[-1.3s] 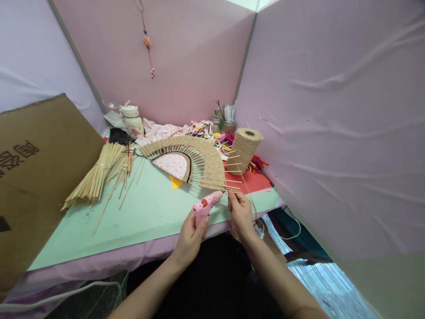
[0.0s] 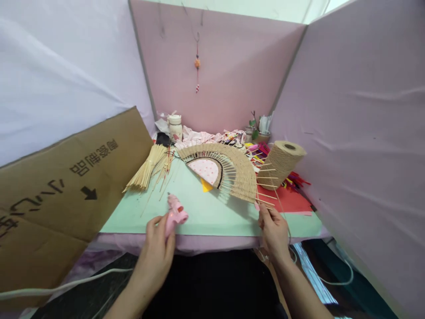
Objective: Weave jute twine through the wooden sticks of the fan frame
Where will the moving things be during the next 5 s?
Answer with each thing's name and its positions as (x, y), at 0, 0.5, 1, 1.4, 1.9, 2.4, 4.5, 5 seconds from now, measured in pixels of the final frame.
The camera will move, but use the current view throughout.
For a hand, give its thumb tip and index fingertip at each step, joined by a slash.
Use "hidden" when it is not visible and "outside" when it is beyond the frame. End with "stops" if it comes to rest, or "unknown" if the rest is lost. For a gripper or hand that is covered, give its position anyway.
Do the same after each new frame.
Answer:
pink hot glue gun: (176, 214) (135, 212) (138, 205) stops
jute twine strand: (259, 205) (258, 204) (259, 204) (260, 203) (259, 207) (254, 208) (263, 207) (270, 206)
left hand: (172, 230)/(171, 215) (133, 222)/(132, 213) (155, 217)/(147, 206) (248, 194)/(247, 194) (251, 198)/(249, 194) (253, 198)/(249, 196) (256, 204)/(252, 202) (255, 203)/(252, 202)
right hand: (261, 204)/(261, 216) (261, 204)/(262, 217) (261, 204)/(261, 216) (262, 202)/(259, 210) (259, 208)/(258, 213) (255, 209)/(255, 212) (261, 208)/(260, 208) (275, 207)/(273, 210)

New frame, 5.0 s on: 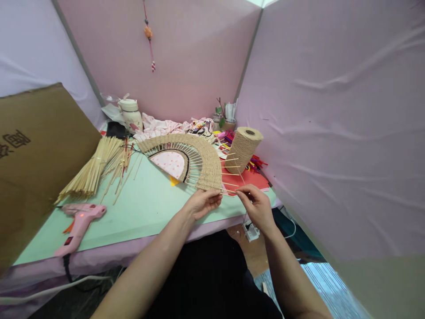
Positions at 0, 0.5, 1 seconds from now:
right hand: (237, 191)/(237, 193) (240, 186)/(239, 188) (225, 185)/(225, 189)

